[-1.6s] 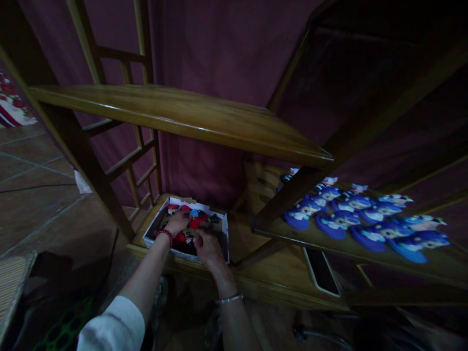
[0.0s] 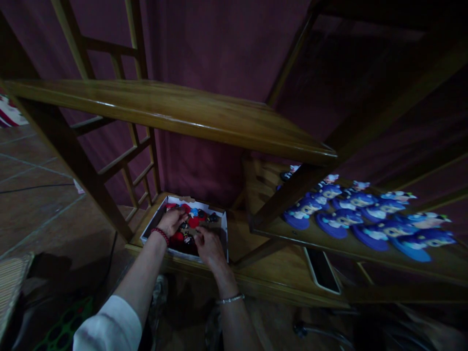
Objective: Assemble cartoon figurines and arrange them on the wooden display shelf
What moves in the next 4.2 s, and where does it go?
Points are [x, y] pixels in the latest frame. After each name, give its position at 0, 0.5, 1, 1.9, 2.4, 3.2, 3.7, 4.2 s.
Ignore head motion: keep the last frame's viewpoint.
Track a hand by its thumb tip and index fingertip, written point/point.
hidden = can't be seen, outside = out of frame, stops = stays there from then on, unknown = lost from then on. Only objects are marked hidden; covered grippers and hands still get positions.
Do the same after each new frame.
round blue figurine base: hidden hidden hidden [181, 209] [179, 210] [195, 227] stops
right hand: [197, 236]/[195, 228] [197, 237]/[196, 229] [197, 236]/[195, 228] [197, 237]/[195, 228] [197, 237]/[195, 228] [201, 233]/[201, 220] stops

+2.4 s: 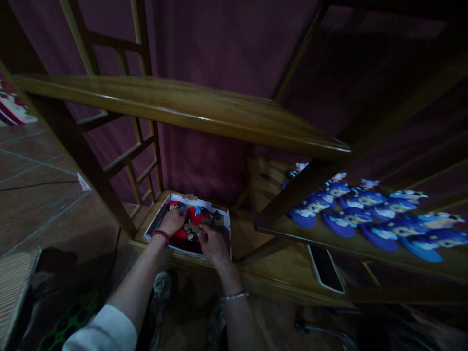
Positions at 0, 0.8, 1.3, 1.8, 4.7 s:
round blue figurine base: [182, 208] [198, 224] [201, 226] [201, 226] [168, 212]
left hand: [186, 214]/[188, 220] [194, 223]/[197, 220] [196, 226]/[198, 219] [197, 230]/[203, 221] [173, 216]/[172, 210]
right hand: [200, 234]/[198, 226] [205, 230]/[204, 218] [205, 230]/[205, 217] [205, 231]/[202, 218] [180, 252]/[171, 249]

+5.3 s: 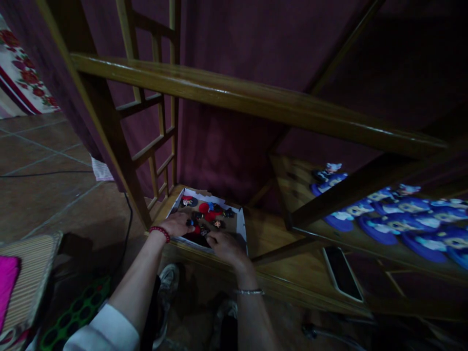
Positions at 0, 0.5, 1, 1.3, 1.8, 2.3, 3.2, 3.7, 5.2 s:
small white and purple cartoon figurine: [211, 207] [211, 207] [211, 207] [211, 206] [207, 210] [206, 210] [210, 212] [218, 217] [217, 218]
round blue figurine base: [190, 223] [191, 222] [194, 223] [194, 224] [195, 226] [195, 225] [200, 217] [205, 217] [210, 220]
left hand: [196, 228]/[194, 221] [197, 228]/[195, 223] [198, 229]/[197, 223] [199, 230]/[197, 224] [198, 233]/[197, 226] [200, 232]/[198, 226] [203, 223]/[205, 212] [208, 226]/[214, 213] [218, 225]/[219, 223]
right hand: [209, 238]/[205, 243] [213, 225]/[208, 221] [214, 213]/[211, 205] [213, 212]/[210, 200] [211, 214]/[210, 207] [204, 213]/[209, 206] [213, 213]/[209, 211] [223, 219]/[218, 217] [217, 220]/[214, 220]

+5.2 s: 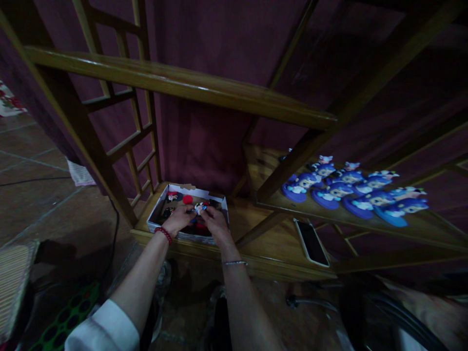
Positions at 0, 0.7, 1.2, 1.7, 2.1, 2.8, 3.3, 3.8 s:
left hand: [201, 213]/[202, 212] [198, 215]/[200, 215] [196, 214]/[198, 216] [198, 211]/[197, 214] [197, 212]/[197, 214] [191, 211]/[194, 212] [191, 207]/[194, 206] [197, 217]/[198, 210]

